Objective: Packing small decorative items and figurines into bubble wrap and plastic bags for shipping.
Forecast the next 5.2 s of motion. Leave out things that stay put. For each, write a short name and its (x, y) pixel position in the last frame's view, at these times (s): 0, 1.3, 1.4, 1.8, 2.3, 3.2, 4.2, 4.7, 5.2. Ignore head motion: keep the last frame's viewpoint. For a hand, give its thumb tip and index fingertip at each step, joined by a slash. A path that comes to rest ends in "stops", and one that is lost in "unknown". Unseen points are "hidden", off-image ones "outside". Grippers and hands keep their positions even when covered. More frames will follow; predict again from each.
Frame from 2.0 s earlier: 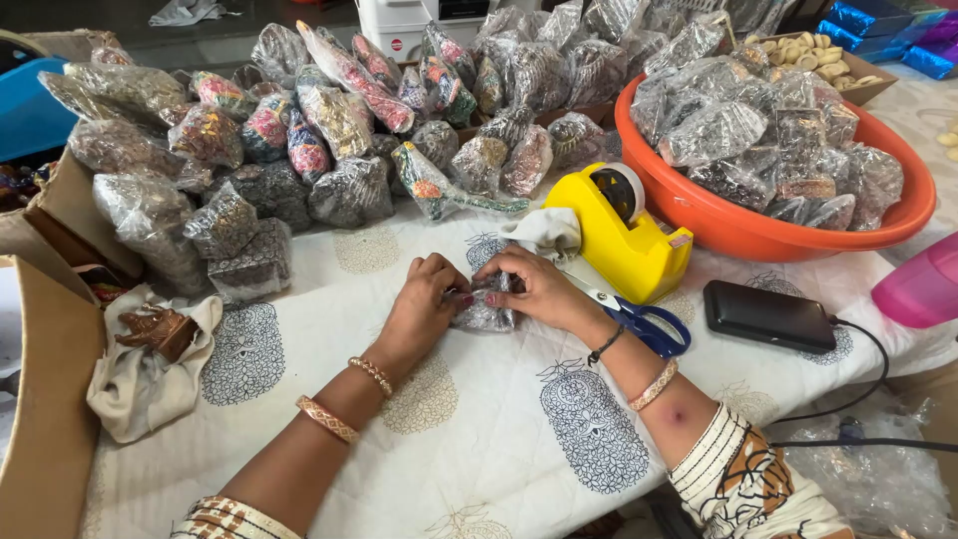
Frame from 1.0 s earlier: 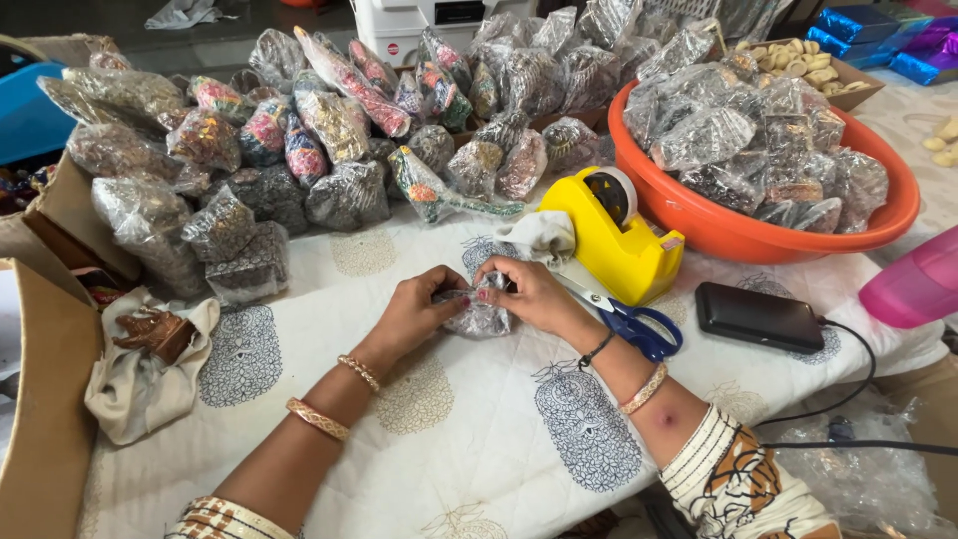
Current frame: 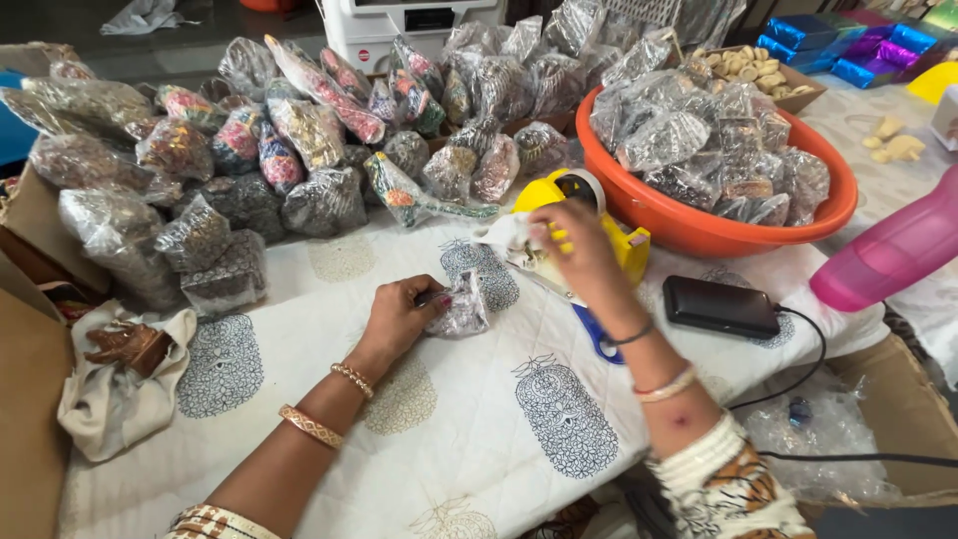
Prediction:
strip of clear tape: hidden (644, 228) (645, 234) (645, 252) (650, 276) (443, 293) hidden hidden hidden
left hand: (445, 304)/(444, 295) (448, 305)/(445, 301) (449, 304)/(444, 300) (451, 305)/(446, 303) (446, 305)/(444, 300) (441, 297)/(445, 300) (447, 304)/(446, 305) (446, 306)/(438, 306) (427, 288)/(439, 293)
right hand: (532, 235)/(534, 220) (655, 231)/(666, 207) (656, 240)/(669, 221) (647, 258)/(647, 255) (647, 267)/(647, 271) (447, 297)/(454, 290) (456, 307)/(459, 268) (451, 312)/(459, 285) (451, 353)/(438, 282)

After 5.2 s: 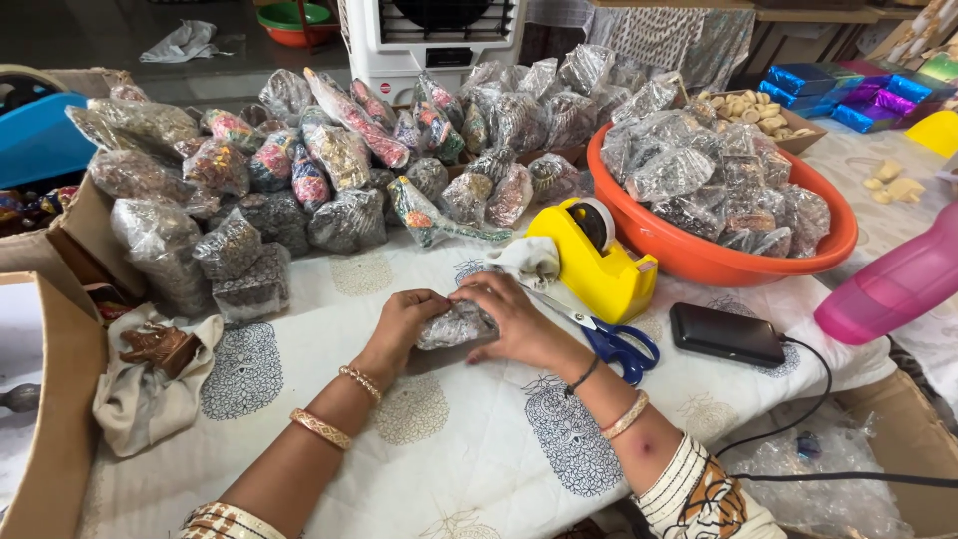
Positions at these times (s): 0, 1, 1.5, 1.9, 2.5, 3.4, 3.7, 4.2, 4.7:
bubble-wrapped brown figurine: (455, 325) (477, 285) (482, 294) (526, 253) (470, 306) (441, 318) (409, 300) (317, 263) (296, 249)
left hand: (443, 302)/(454, 307) (462, 312)/(455, 279) (466, 319)/(460, 287) (464, 313)/(457, 290) (454, 286)/(444, 264) (451, 295)/(442, 284) (416, 272)/(407, 265) (314, 232)/(294, 226) (298, 222)/(276, 203)
right hand: (464, 364)/(455, 295) (496, 281)/(483, 281) (489, 289)/(482, 292) (538, 248)/(530, 247) (477, 309)/(469, 304) (471, 313)/(474, 280) (463, 336)/(467, 329) (458, 369)/(470, 356) (458, 371)/(469, 357)

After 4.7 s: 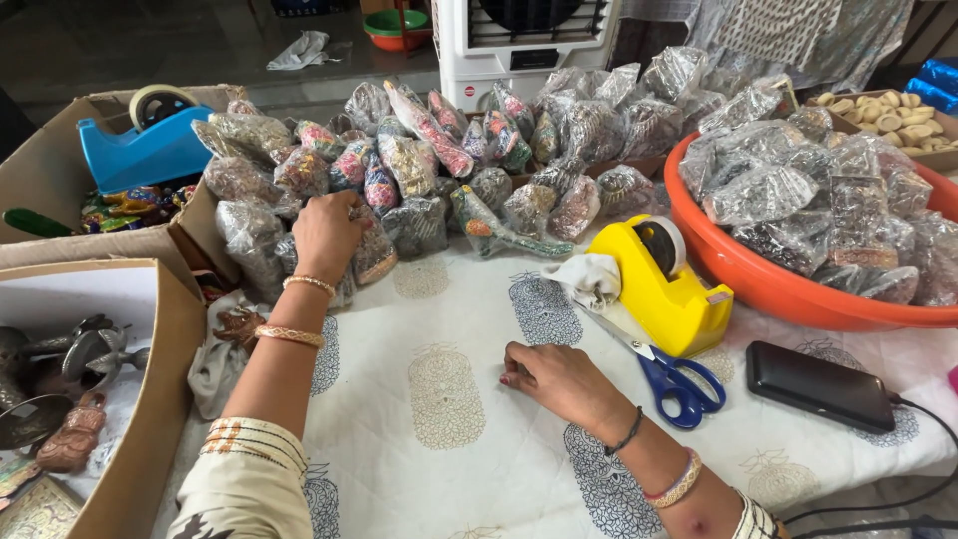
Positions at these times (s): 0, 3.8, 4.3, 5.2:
left hand: (371, 224)/(355, 205) (333, 466)/(322, 420) (539, 381)/(531, 367) (572, 432)/(591, 382)
right hand: (503, 382)/(516, 369) outside/(578, 516) outside/(582, 512) outside/(900, 538)

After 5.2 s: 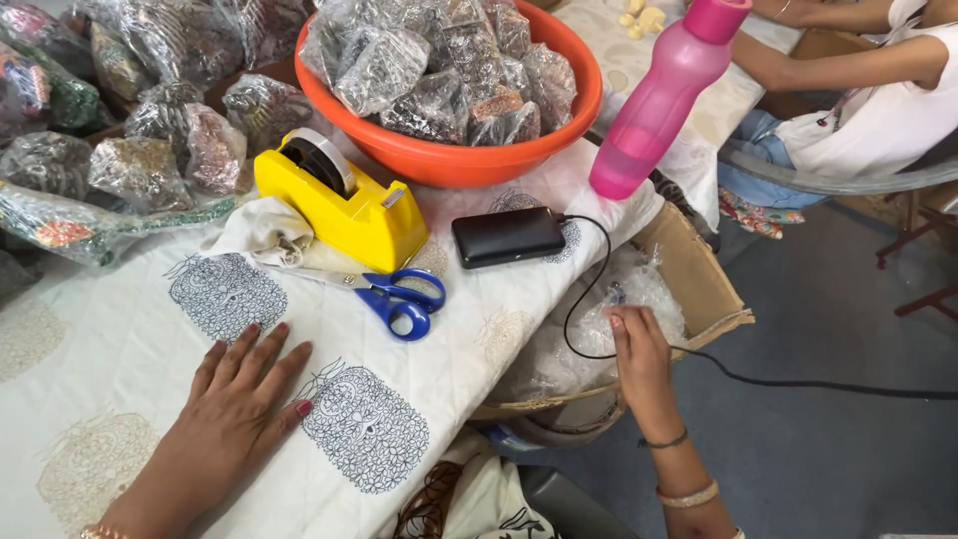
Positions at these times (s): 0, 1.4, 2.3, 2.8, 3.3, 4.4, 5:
sheet of bubble wrap: hidden (512, 340) (256, 408) (115, 368) (165, 382) (143, 352) (114, 366)
left hand: (307, 405)/(308, 338) (469, 351)/(464, 312) (213, 341)/(177, 320) (61, 330)/(49, 310) (69, 313)/(72, 325) outside outside
right hand: (607, 322)/(603, 312) (572, 320)/(584, 290) (302, 342)/(289, 319) (99, 258)/(82, 226) (150, 271)/(156, 269) (171, 212)/(186, 221) (169, 200)/(174, 191)

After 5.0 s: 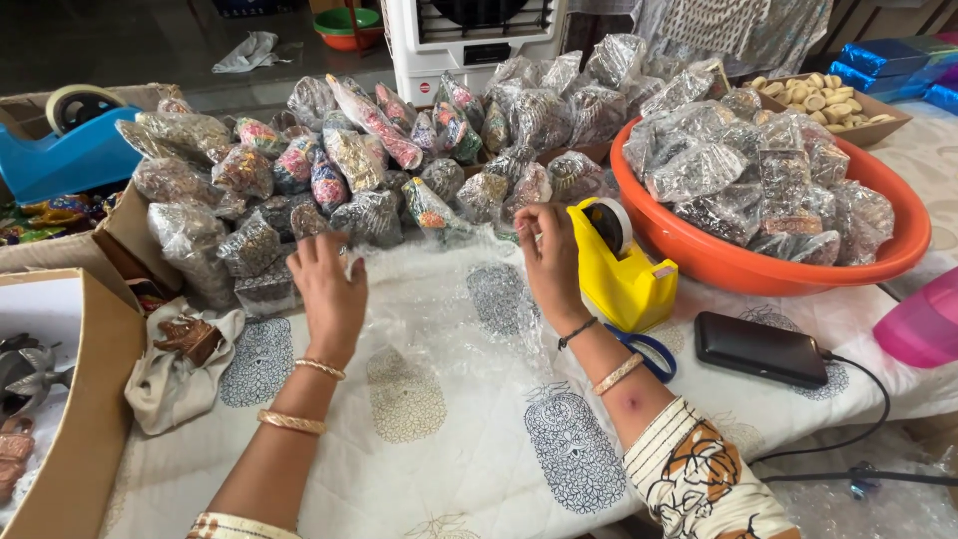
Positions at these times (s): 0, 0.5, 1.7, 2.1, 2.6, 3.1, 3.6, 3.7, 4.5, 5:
sheet of bubble wrap: (446, 311) (447, 334) stops
left hand: (363, 263)/(348, 238) (417, 374)/(427, 298) (409, 332)/(412, 294) (178, 111)/(173, 106) (124, 216)/(107, 199) (64, 205)/(68, 201) (109, 250)/(84, 206) (102, 244)/(80, 213) (96, 242)/(95, 207) (91, 229)/(83, 200)
right hand: (513, 223)/(515, 218) (455, 316)/(459, 277) (421, 348)/(419, 332) (425, 358)/(419, 321) (426, 356)/(420, 322) (427, 362)/(418, 326) (430, 361)/(420, 325) (429, 362)/(418, 325) (433, 361)/(420, 324) (438, 365)/(426, 327)

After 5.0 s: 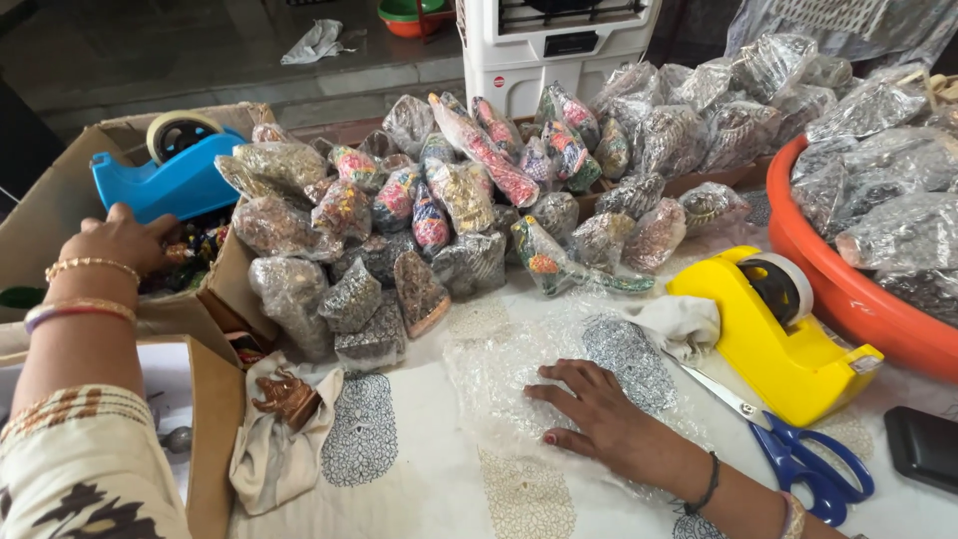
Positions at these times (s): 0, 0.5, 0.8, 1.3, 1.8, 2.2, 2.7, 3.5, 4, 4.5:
painted golden elephant figurine: hidden (77, 165) (155, 106) (554, 295) (540, 340) (551, 347) (537, 374) (564, 360) (578, 337) (581, 345)
small white cloth: (678, 326) (678, 326) (678, 326) (678, 326) (658, 310) (661, 291) (552, 378) (649, 316) (661, 359) (661, 359)
left hand: (183, 254)/(176, 222) (60, 137)/(80, 138) (107, 78)/(149, 77) (522, 272)/(539, 262) (523, 325)/(523, 311) (536, 326)/(550, 320) (531, 333)/(552, 318) (571, 353)/(552, 331) (584, 357)/(555, 333) (573, 362)/(557, 335)
right hand: (548, 443)/(533, 393) (535, 459)/(517, 399) (535, 492)/(513, 406) (540, 445)/(522, 383) (649, 321)/(653, 291) (662, 296)/(661, 264) (565, 373)/(541, 330) (651, 290)/(659, 286) (601, 342)/(600, 291) (596, 340)/(583, 326)

